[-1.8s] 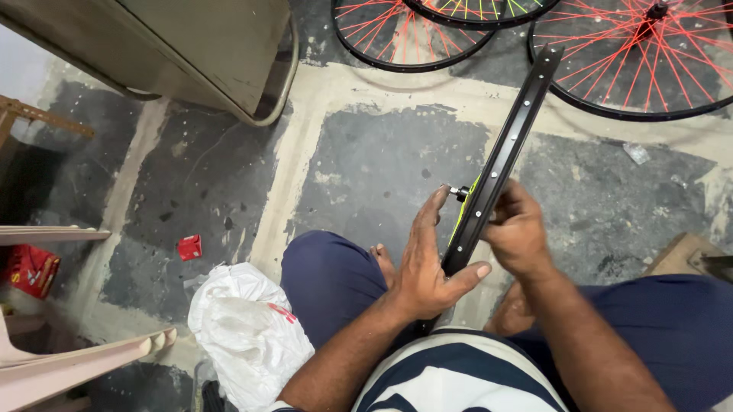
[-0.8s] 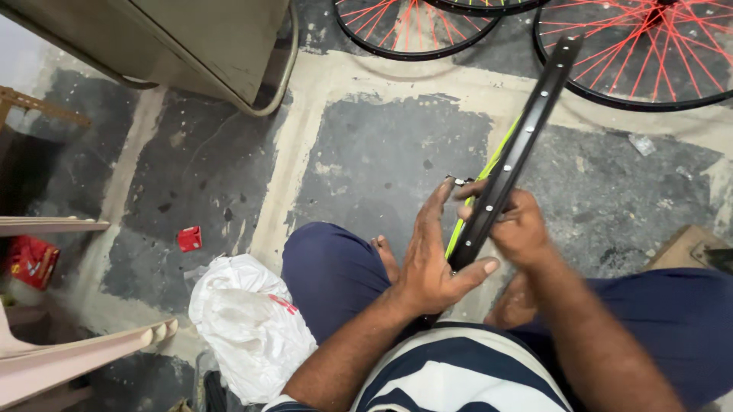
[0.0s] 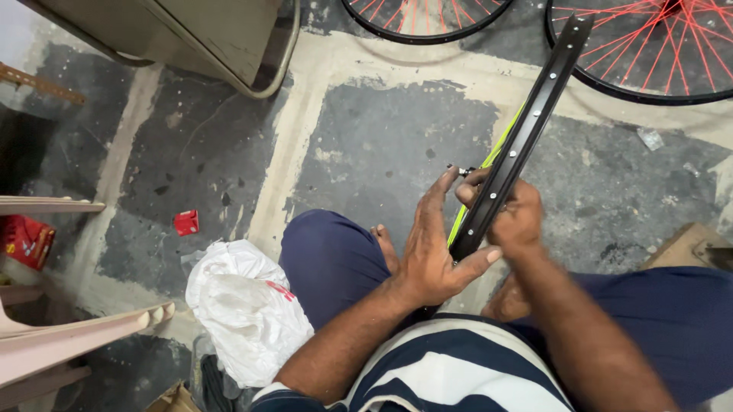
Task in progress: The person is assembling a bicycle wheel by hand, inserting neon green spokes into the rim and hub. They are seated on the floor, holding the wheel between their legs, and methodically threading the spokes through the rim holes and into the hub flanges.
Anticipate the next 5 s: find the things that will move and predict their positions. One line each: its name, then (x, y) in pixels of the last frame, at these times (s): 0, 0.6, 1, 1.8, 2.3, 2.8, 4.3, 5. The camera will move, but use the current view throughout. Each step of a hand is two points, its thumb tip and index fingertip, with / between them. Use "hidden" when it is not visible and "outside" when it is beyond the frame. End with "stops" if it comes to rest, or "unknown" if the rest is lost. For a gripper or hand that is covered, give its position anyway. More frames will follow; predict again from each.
left hand: (495, 256)/(443, 174) (490, 255)/(463, 210) (486, 254)/(462, 212) (485, 252)/(459, 216) (486, 253)/(465, 218) (485, 249)/(462, 217) (485, 250)/(465, 218) (491, 246)/(469, 205)
right hand: (464, 195)/(472, 182) (507, 217)/(501, 189) (482, 204)/(503, 182) (473, 188)/(497, 195) (498, 220)/(484, 188) (459, 193)/(467, 179) (470, 204)/(469, 187) (489, 209)/(492, 187)

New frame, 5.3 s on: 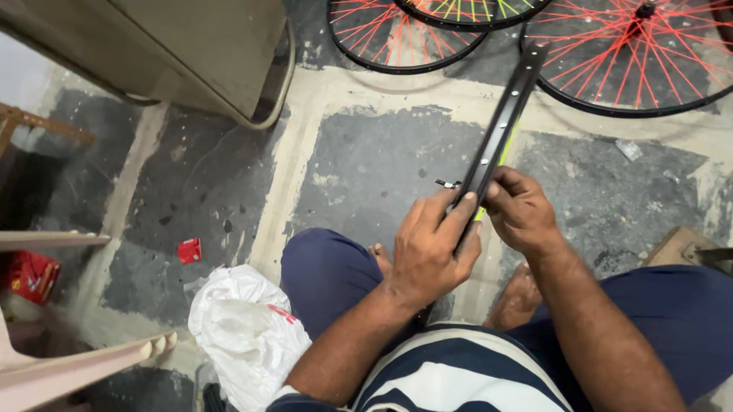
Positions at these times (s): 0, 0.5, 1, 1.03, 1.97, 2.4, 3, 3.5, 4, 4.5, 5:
black bicycle wheel with neon green spokes: (487, 169) (499, 173) (506, 164) (504, 165) (491, 164) (490, 167) (482, 170) (480, 170) (483, 169) stops
left hand: (477, 230)/(473, 192) (461, 281)/(454, 268) (497, 233)/(484, 178) (495, 232)/(483, 181) (487, 237)/(477, 197) (487, 235)/(460, 189) (479, 244)/(430, 183) (481, 244)/(432, 181) (481, 243)/(434, 181) (484, 243)/(438, 181) (487, 246)/(449, 181)
right hand: (492, 187)/(481, 177) (513, 187)/(507, 195) (475, 200)/(482, 175) (477, 207)/(482, 178) (484, 212)/(498, 194) (471, 201)/(486, 187) (474, 225)/(453, 198) (488, 221)/(494, 206) (478, 225)/(457, 195) (477, 224)/(485, 205) (473, 210)/(486, 190)

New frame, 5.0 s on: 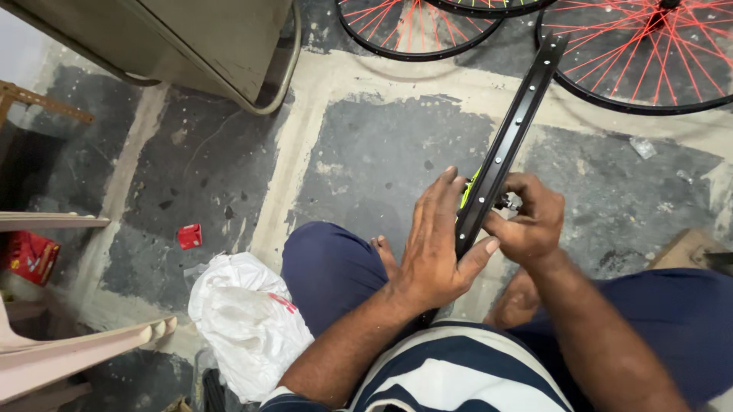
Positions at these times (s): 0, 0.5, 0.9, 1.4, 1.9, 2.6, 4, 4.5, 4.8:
black bicycle wheel with neon green spokes: (497, 165) (495, 167) (499, 164) (511, 179) (510, 178) (503, 171) (495, 169) stops
small metal spoke wrench: hidden hidden hidden (531, 195) hidden hidden hidden (483, 219) hidden
left hand: (493, 246)/(455, 177) (490, 244)/(464, 183) (486, 243)/(481, 200) (474, 284)/(472, 253) (496, 243)/(493, 202) (487, 245)/(479, 207) (476, 256)/(467, 222) (474, 252)/(465, 217) (477, 253)/(446, 208)
right hand: (479, 207)/(494, 187) (471, 209)/(471, 201) (491, 199)/(476, 187) (539, 215)/(546, 199) (520, 199)/(504, 190) (472, 220)/(477, 186) (476, 230)/(482, 218) (467, 225)/(475, 199) (483, 238)/(470, 204)

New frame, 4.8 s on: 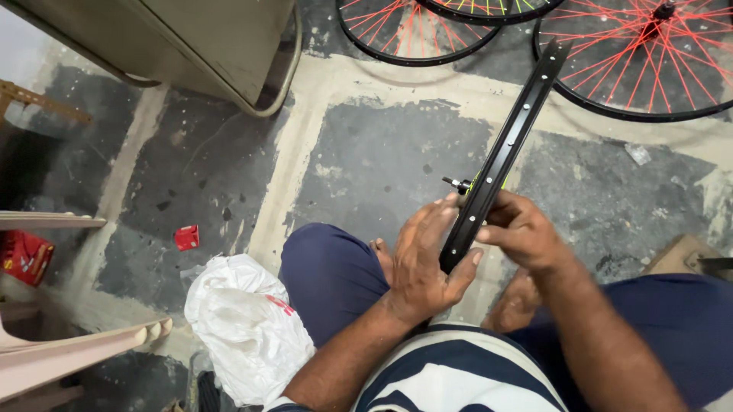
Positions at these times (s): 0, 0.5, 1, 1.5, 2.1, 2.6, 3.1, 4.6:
left hand: (478, 251)/(447, 206) (485, 253)/(443, 194) (486, 253)/(461, 195) (485, 246)/(461, 191) (486, 254)/(466, 196) (487, 251)/(468, 196) (487, 251)/(466, 197) (472, 258)/(472, 214)
right hand: (483, 238)/(470, 203) (459, 220)/(473, 193) (471, 217)/(483, 194) (466, 211)/(464, 198) (478, 222)/(484, 201) (487, 221)/(495, 203) (469, 211)/(465, 193) (503, 191)/(488, 188)

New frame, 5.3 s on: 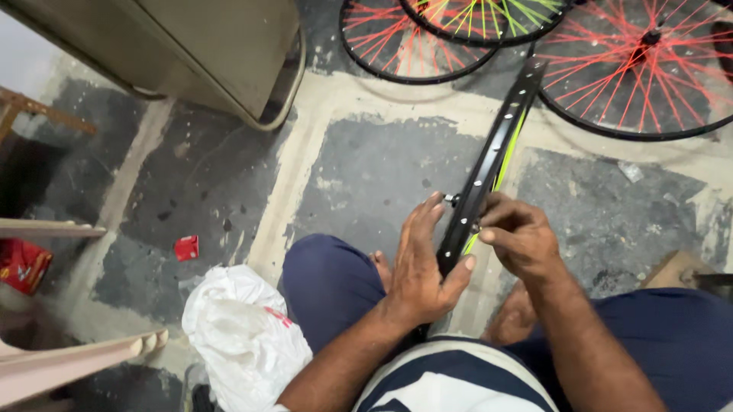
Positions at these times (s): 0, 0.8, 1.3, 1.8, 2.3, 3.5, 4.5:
left hand: (470, 260)/(433, 204) (476, 261)/(436, 198) (483, 266)/(441, 203) (478, 264)/(435, 202) (478, 262)/(434, 201) (481, 259)/(441, 196) (483, 247)/(467, 189)
right hand: (479, 232)/(481, 217) (473, 226)/(469, 200) (457, 220)/(461, 203) (483, 251)/(486, 229) (482, 234)/(459, 209) (457, 206)/(476, 206) (458, 196)/(466, 173)

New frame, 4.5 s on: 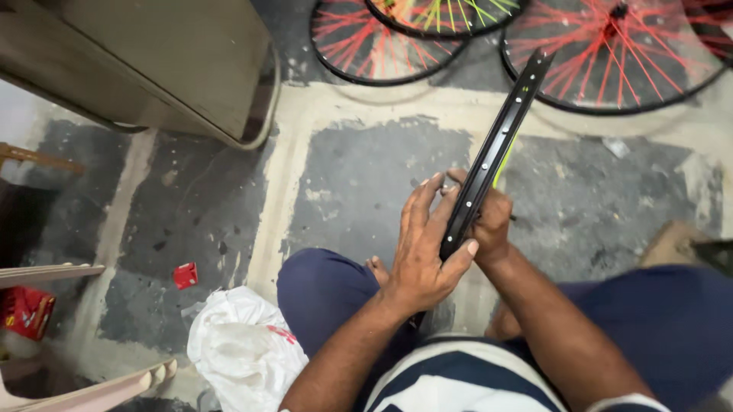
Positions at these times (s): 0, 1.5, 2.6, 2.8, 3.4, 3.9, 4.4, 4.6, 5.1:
right hand: (448, 195)/(455, 172) (467, 222)/(457, 195) (479, 210)/(464, 195) (473, 228)/(454, 201) (475, 212)/(470, 199) (468, 212)/(485, 204) (469, 226)/(458, 194) (469, 208)/(487, 200) (472, 228)/(457, 193)

